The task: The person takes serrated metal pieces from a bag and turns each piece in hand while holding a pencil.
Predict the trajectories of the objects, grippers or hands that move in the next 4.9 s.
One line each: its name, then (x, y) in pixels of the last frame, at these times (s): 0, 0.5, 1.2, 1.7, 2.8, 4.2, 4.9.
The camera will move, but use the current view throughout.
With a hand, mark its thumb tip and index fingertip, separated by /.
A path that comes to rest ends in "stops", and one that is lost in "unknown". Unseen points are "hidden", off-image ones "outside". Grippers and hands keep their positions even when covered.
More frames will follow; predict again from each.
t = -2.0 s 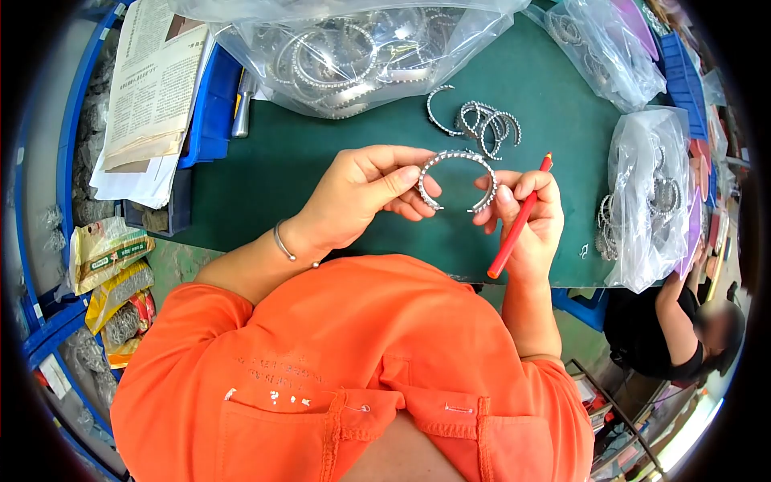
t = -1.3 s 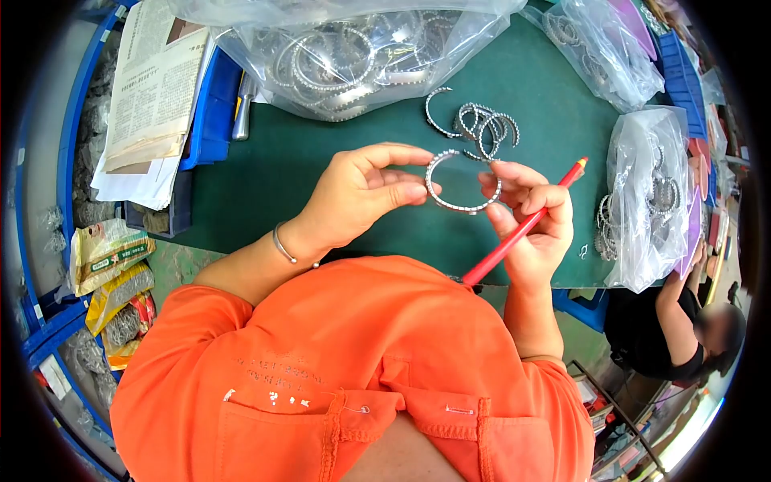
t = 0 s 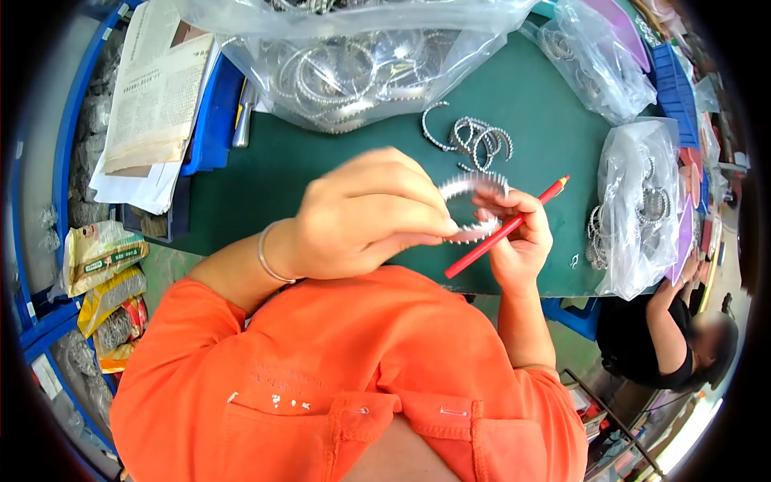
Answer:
red pencil: (507, 228) (524, 154) (529, 218) (513, 218) (649, 246) (492, 217) (504, 208)
serrated metal cuff: hidden (494, 147) (453, 198) (446, 202) hidden hidden hidden
serrated metal cuff: hidden hidden hidden hidden (473, 146) (446, 195) (451, 181)
serrated metal cuff: (442, 125) (442, 125) (442, 125) (442, 125) (442, 125) (417, 154) (432, 132)
left hand: (434, 235)/(448, 220) (404, 88)/(420, 74) (418, 190)/(436, 174) (413, 177)/(431, 173) (416, 198)/(428, 187) (421, 190)/(435, 168) (424, 189)/(430, 149)
right hand: (482, 214)/(500, 200) (513, 145)/(526, 143) (513, 189)/(524, 190) (490, 196)/(510, 195) (647, 219)/(657, 234) (463, 206)/(486, 207) (481, 185)/(501, 194)

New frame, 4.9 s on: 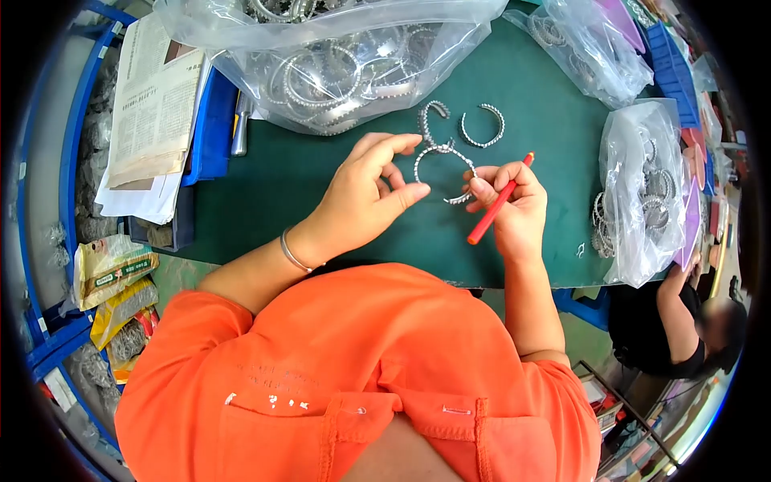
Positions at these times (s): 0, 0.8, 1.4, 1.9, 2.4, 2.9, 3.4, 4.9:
red pencil: (501, 199) (509, 215) (510, 223) (515, 228) (619, 193) (489, 199) (514, 211) (512, 218)
serrated metal cuff: (445, 175) (441, 200) (439, 199) (448, 198) (556, 182) (630, 174) stops
serrated metal cuff: (483, 125) (483, 125) (483, 125) (483, 125) (483, 125) (448, 206) (436, 184) (443, 195)
left hand: (418, 185)/(421, 144) (398, 165)/(419, 180) (399, 169)/(420, 182) (406, 204)/(410, 144) (417, 200)/(426, 165) (418, 208)/(431, 177) (401, 174)/(410, 180) (402, 181)/(417, 182)
right hand: (476, 177)/(498, 185) (484, 185)/(498, 188) (471, 217)/(507, 216) (478, 218)/(519, 213) (613, 168)/(620, 177) (461, 197)/(477, 188) (486, 193)/(500, 187) (481, 206)/(507, 200)

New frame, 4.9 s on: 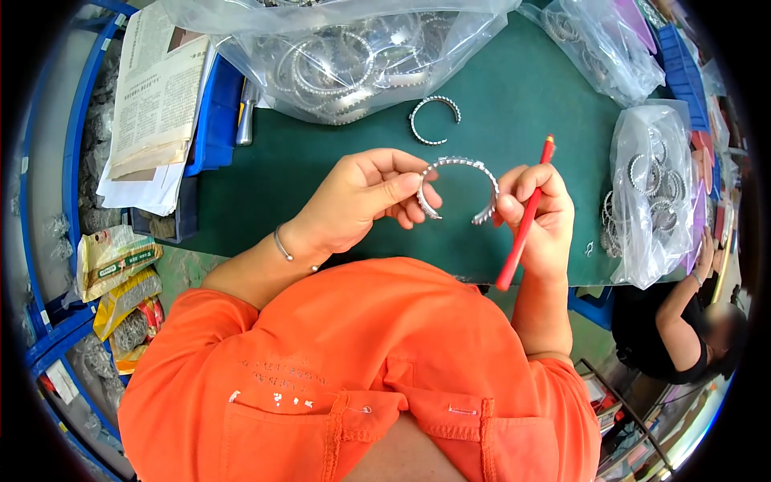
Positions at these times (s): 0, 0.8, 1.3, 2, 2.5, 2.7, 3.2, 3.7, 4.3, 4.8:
red pencil: (526, 214) (484, 209) (534, 211) (527, 210) (528, 224) (530, 231) (536, 233) (515, 217) (478, 226) (487, 176)
serrated metal cuff: (458, 189) (433, 176) (466, 193) (459, 197) (458, 198) (463, 200) (455, 194) (468, 188) (472, 209) hidden
left hand: (415, 173)/(429, 175) (431, 182)/(435, 190) (424, 185)/(441, 169) (414, 169)/(438, 169) (416, 169)/(441, 171) (420, 180)/(439, 181) (423, 191)/(431, 164) (421, 200)/(426, 169) (450, 237)/(450, 210) outside
right hand: (495, 202)/(522, 196) (444, 205)/(471, 206) (513, 184)/(526, 189) (503, 182)/(510, 189) (499, 195)/(523, 192) (498, 214)/(531, 208) (483, 222)/(530, 213) (489, 206)/(507, 175) (456, 213)/(458, 184) (469, 165)/(475, 161)

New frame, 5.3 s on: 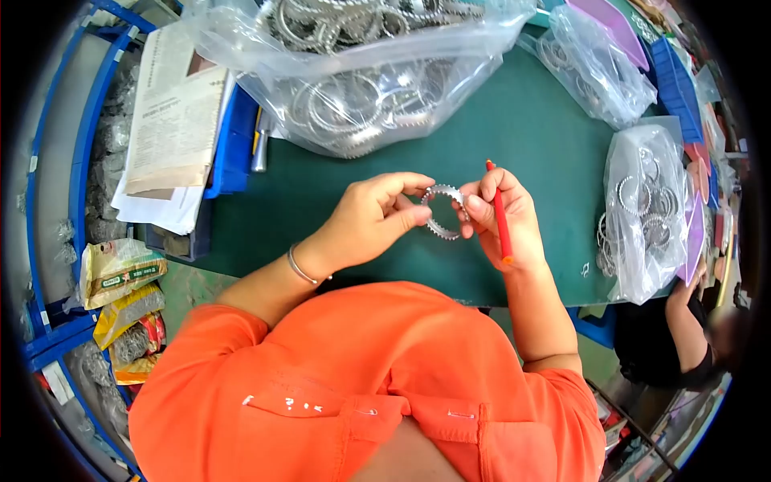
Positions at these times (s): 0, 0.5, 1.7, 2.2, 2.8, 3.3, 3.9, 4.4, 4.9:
red pencil: (499, 213) (498, 224) (514, 233) (519, 229) (520, 243) (521, 243) (513, 239) (493, 243) (517, 246)
serrated metal cuff: (446, 212) (443, 230) (458, 212) (459, 219) (458, 223) (452, 230) (453, 228) (438, 239) (456, 231)
left hand: (422, 212)/(430, 184) (431, 209)/(440, 205) (424, 206)/(427, 180) (419, 205)/(438, 198) (420, 206)/(439, 199) (421, 208)/(444, 209) (421, 213)/(444, 226) (430, 225)/(450, 227) (416, 196)/(446, 219)
right hand: (468, 197)/(486, 194) (473, 208)/(492, 205) (490, 211)/(506, 211) (497, 206)/(508, 210) (500, 216)/(516, 220) (492, 221)/(516, 211) (488, 216)/(503, 206) (457, 234)/(487, 212) (483, 248)/(509, 214)

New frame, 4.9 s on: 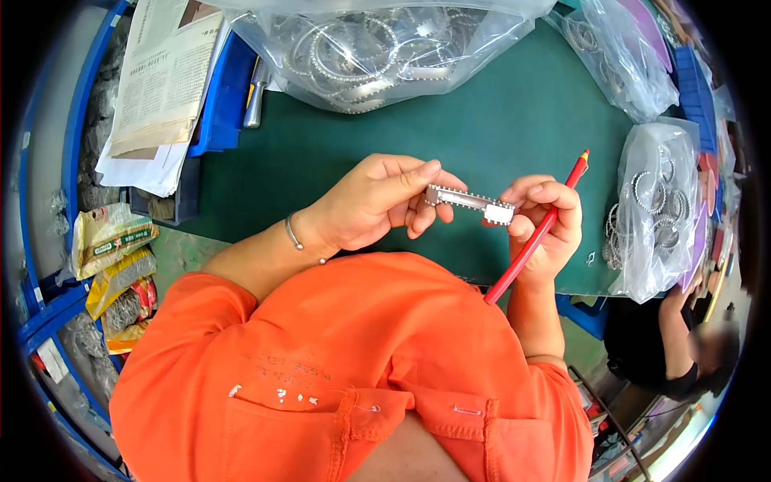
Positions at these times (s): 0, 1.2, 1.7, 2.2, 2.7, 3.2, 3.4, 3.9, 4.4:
red pencil: (538, 229) (518, 232) (504, 232) (491, 235) (543, 238) (566, 253) (601, 245) outside (698, 210)
serrated metal cuff: (470, 204) (484, 199) (483, 197) (498, 125) outside hidden hidden hidden hidden
large clear bag of metal cuffs: (376, 51) (376, 51) (376, 51) (376, 51) (376, 51) (376, 51) outside outside outside
left hand: (429, 160)/(460, 189) (435, 177)/(461, 173) (441, 195)/(460, 181) (473, 197)/(458, 161) outside outside outside outside unknown
right hand: (502, 227)/(532, 192) (500, 211)/(508, 195) (486, 212)/(489, 192) (468, 217)/(469, 217) (532, 208)/(527, 206) (560, 222)/(555, 220) (600, 211)/(596, 211) outside (676, 192)/(699, 181)

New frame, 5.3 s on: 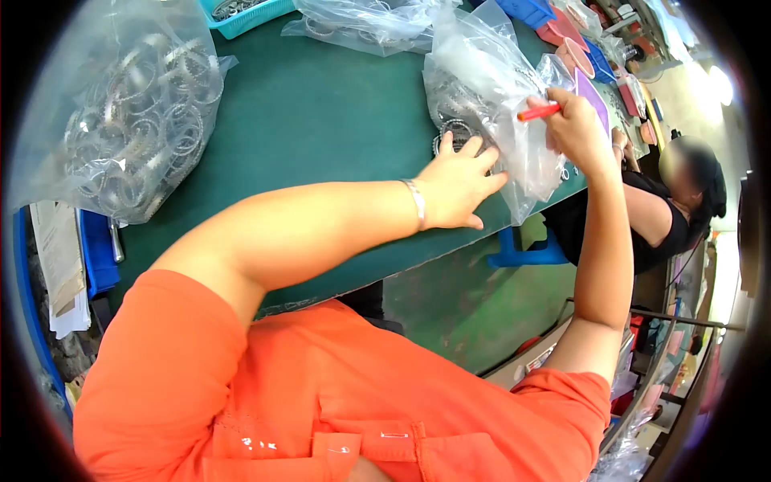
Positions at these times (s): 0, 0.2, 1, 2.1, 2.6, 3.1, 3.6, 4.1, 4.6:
red pencil: (545, 111) (544, 127) (561, 77) (261, 249) (254, 272) (348, 247) (253, 271) (265, 262) (252, 265)
small clear bag of metal cuffs: (496, 102) (493, 100) (498, 110) (466, 119) stops
bunch of serrated metal cuffs: (457, 139) (459, 141) (333, 149) (203, 244) (188, 241) stops
serrated metal cuff: hidden hidden (450, 169) (222, 247) (206, 288) (206, 288) (208, 287) (210, 282) (203, 279)
left hand: (475, 218)/(503, 176) (472, 196)/(485, 180) (305, 177)/(323, 149) (201, 268)/(179, 235) (183, 281)/(159, 255) (195, 315)/(188, 310) (194, 302)/(197, 287) (183, 282)/(198, 270) (171, 271)/(194, 264)
right hand: (533, 101)/(543, 108) (531, 112)/(541, 95) (548, 50)/(552, 49) (266, 247)/(254, 247) (238, 270)/(240, 264) (332, 231)/(334, 238) (228, 273)/(242, 259) (237, 250)/(252, 244) (227, 261)/(243, 246)

